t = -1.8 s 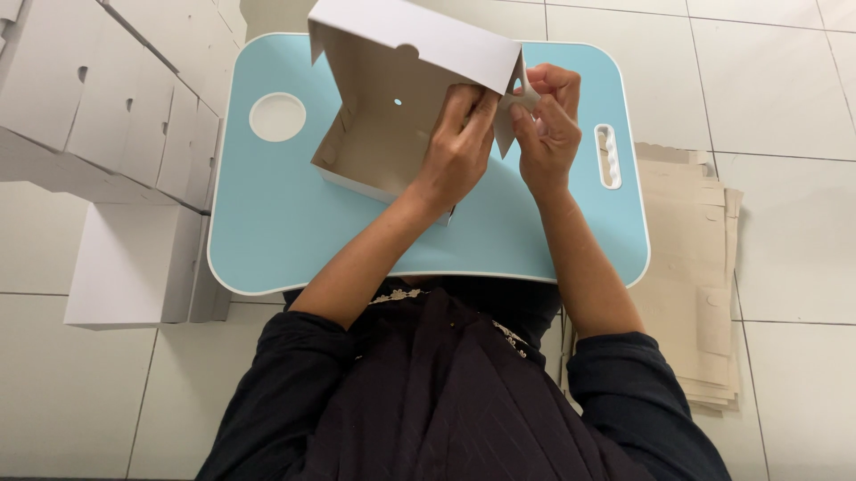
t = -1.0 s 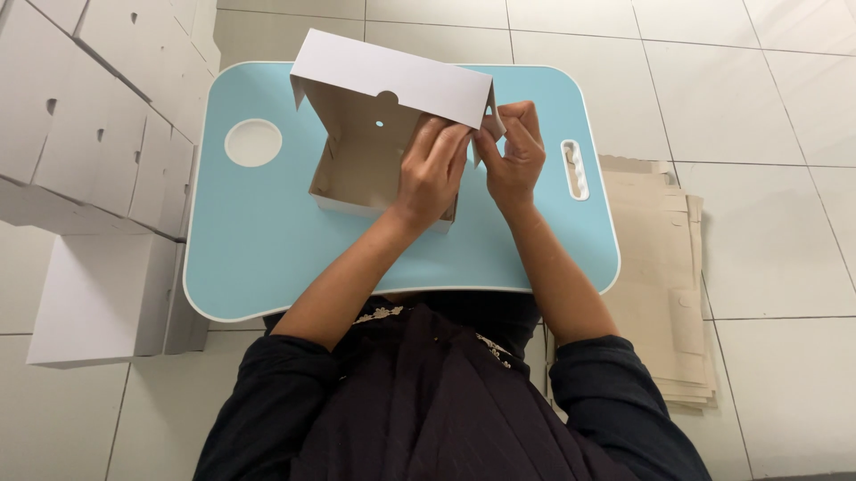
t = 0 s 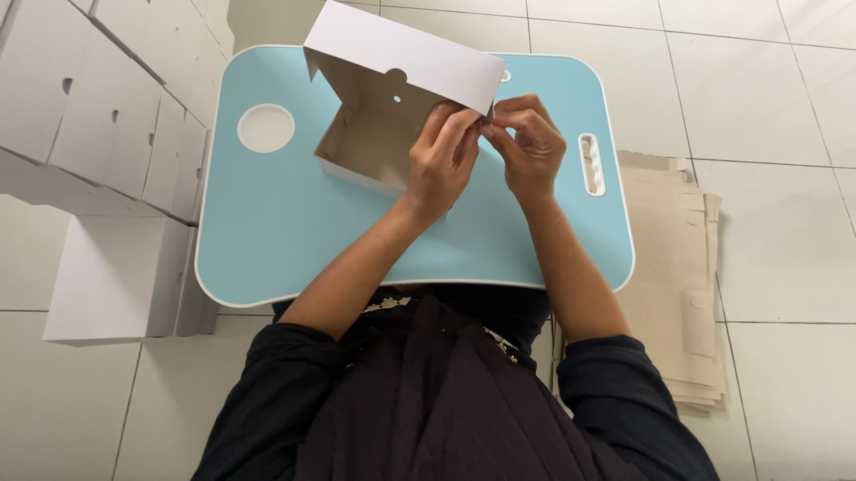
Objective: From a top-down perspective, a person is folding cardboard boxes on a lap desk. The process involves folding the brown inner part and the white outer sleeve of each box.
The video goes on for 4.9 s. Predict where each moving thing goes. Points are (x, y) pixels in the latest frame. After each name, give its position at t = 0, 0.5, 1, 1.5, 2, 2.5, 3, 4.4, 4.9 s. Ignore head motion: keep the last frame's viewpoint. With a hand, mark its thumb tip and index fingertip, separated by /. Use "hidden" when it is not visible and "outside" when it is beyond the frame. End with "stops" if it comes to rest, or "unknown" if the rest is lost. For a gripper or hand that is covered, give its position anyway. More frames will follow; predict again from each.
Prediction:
white cardboard box: (399, 102) (441, 109) (449, 127) (453, 123) (450, 112) (459, 113) (472, 113) (440, 112) (436, 113)
left hand: (473, 119)/(484, 113) (426, 121)/(447, 97) (416, 114)/(366, 62) (430, 138)/(392, 86) (390, 113)/(386, 117) (393, 113)/(386, 120) (395, 122)/(390, 117) (380, 110)/(350, 38) (347, 95)/(359, 98)
right hand: (481, 125)/(488, 120) (506, 110)/(537, 110) (500, 122)/(503, 119) (422, 114)/(419, 103) (426, 102)/(421, 104) (409, 124)/(409, 123) (424, 110)/(419, 111) (489, 113)/(491, 99) (507, 97)/(501, 93)

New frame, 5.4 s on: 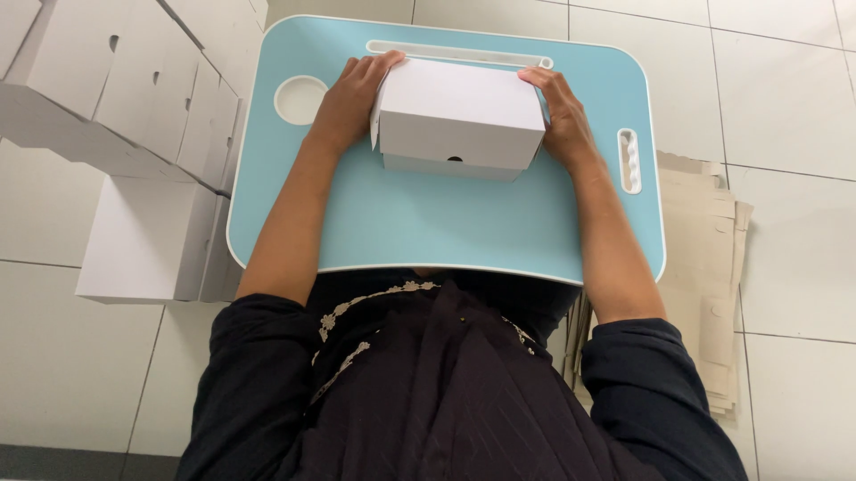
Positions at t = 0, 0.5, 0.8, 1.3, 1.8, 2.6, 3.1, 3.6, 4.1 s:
white cardboard box: (457, 115) (460, 118) (469, 117) (481, 97) (308, 166) (59, 191) (221, 186) stops
left hand: (386, 102)/(399, 56) (389, 55)/(390, 17) (424, 91)/(425, 52) (437, 93)/(411, 54) (231, 149)/(228, 85) (43, 236)/outside (17, 174)/outside (216, 138)/(181, 100) (99, 156)/(40, 131)
right hand: (532, 115)/(519, 73) (566, 92)/(585, 37) (509, 132)/(522, 70) (535, 109)/(541, 74) (540, 109)/(539, 86) (442, 87)/(437, 61) (400, 48)/(393, 23) (225, 116)/(196, 94) (337, 55)/(336, 14)

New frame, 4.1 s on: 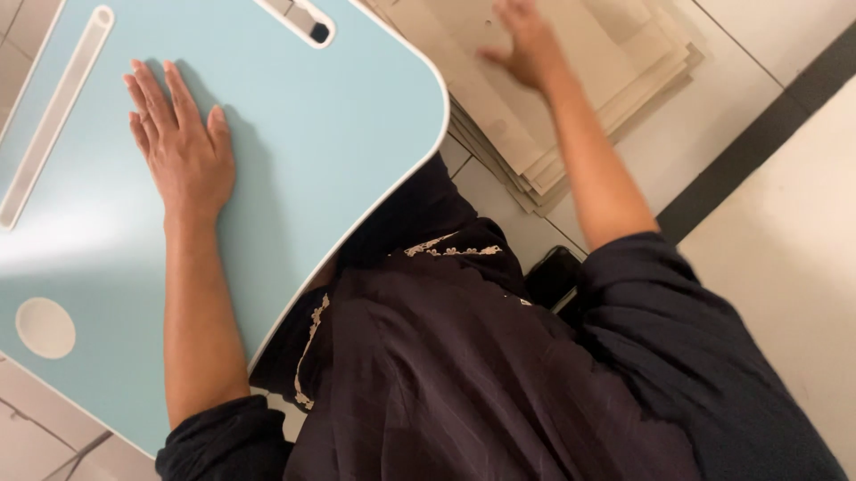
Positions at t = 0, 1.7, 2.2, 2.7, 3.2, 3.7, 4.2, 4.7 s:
brown and white cardboard box blank: (548, 73) hidden hidden (614, 142) (667, 212) (665, 225) (671, 208) (682, 206)
left hand: (213, 107)/(165, 66) (246, 106)/(206, 60) (394, 69)/(384, 31) (479, 50)/(519, 49) (570, 147)/(609, 112) (511, 301)/(553, 277) (575, 269)/(623, 250) (572, 315)/(577, 236)

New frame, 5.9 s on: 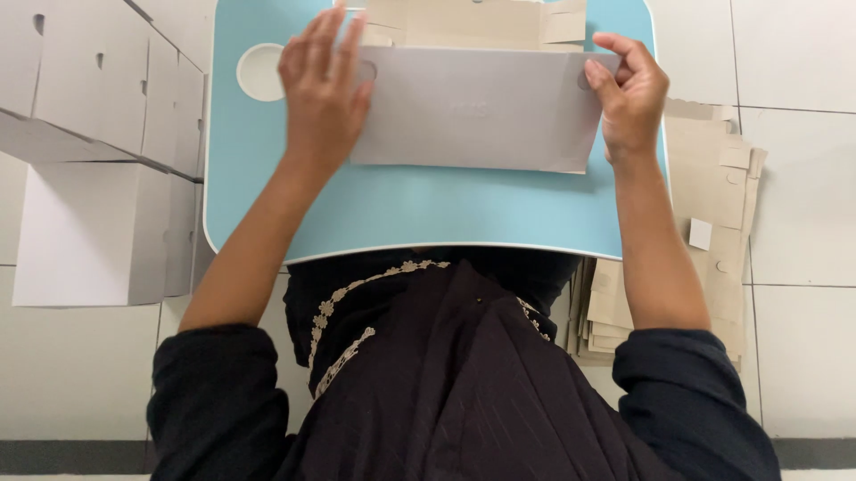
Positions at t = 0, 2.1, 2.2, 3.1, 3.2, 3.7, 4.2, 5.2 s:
brown and white cardboard box blank: (475, 94) (458, 78) (457, 78) (463, 79) (459, 78) (461, 80) (460, 72) (462, 71)
left hand: (363, 79)/(361, 20) (446, 131)/(436, 75) (445, 131)/(436, 74) (464, 79)/(446, 28) (435, 69)/(408, 16) (419, 63)/(401, 18) (500, 67)/(496, 21) (415, 45)/(399, 0)

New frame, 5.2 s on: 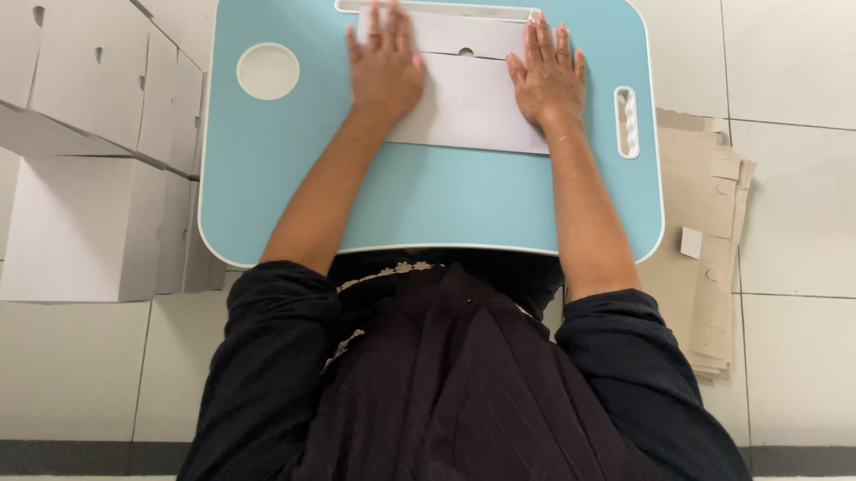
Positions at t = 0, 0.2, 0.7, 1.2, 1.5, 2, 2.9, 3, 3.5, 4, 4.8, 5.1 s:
brown and white cardboard box blank: (463, 81) (456, 80) (452, 78) (465, 77) (465, 75) (466, 80) (462, 82) (463, 83) (459, 87) (466, 85) (469, 107) (465, 106)
left hand: (418, 55)/(402, 11) (495, 80)/(491, 35) (384, 44)/(366, 5) (403, 49)/(388, 11) (483, 75)/(481, 33) (415, 60)/(404, 18) (409, 76)/(405, 35) (401, 74)/(394, 33) (401, 77)/(398, 36) (362, 57)/(387, 56) (413, 217)/(412, 178) (383, 216)/(376, 166)
right hand: (513, 56)/(532, 21) (507, 54)/(527, 19) (439, 56)/(461, 19) (510, 50)/(532, 17) (510, 51)/(530, 16) (435, 90)/(440, 48) (516, 76)/(531, 44) (516, 76)/(525, 59) (486, 85)/(524, 62) (534, 70)/(553, 81) (468, 208)/(471, 182) (534, 217)/(563, 166)

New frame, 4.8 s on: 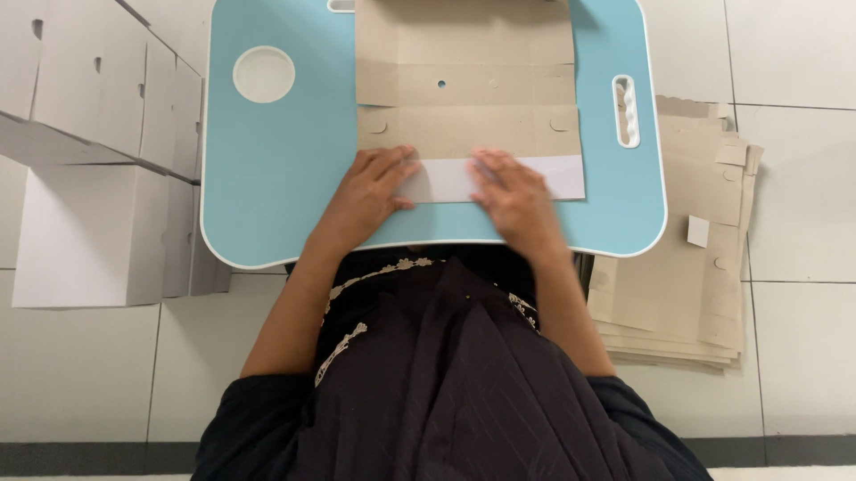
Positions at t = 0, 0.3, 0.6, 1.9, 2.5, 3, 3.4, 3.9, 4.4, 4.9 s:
brown and white cardboard box blank: (468, 94) (464, 93) (465, 94) (456, 100) (444, 100) (440, 101) (451, 102) (445, 104) (439, 122) (445, 123)
left hand: (416, 206)/(414, 167) (386, 206)/(377, 157) (372, 198)/(372, 189) (465, 236)/(487, 201) (473, 252)/(484, 207) (345, 150)/(341, 101) (407, 133)/(402, 84) (475, 79)/(478, 42) (467, 115)/(474, 74) (472, 114)/(476, 73)
right hand: (471, 194)/(473, 169) (538, 202)/(566, 150) (561, 197)/(570, 173) (585, 139)/(589, 107) (456, 130)/(483, 79) (455, 128)/(481, 79) (453, 130)/(480, 80) (462, 129)/(468, 93) (551, 1)/outside (578, 21)/(565, 2)

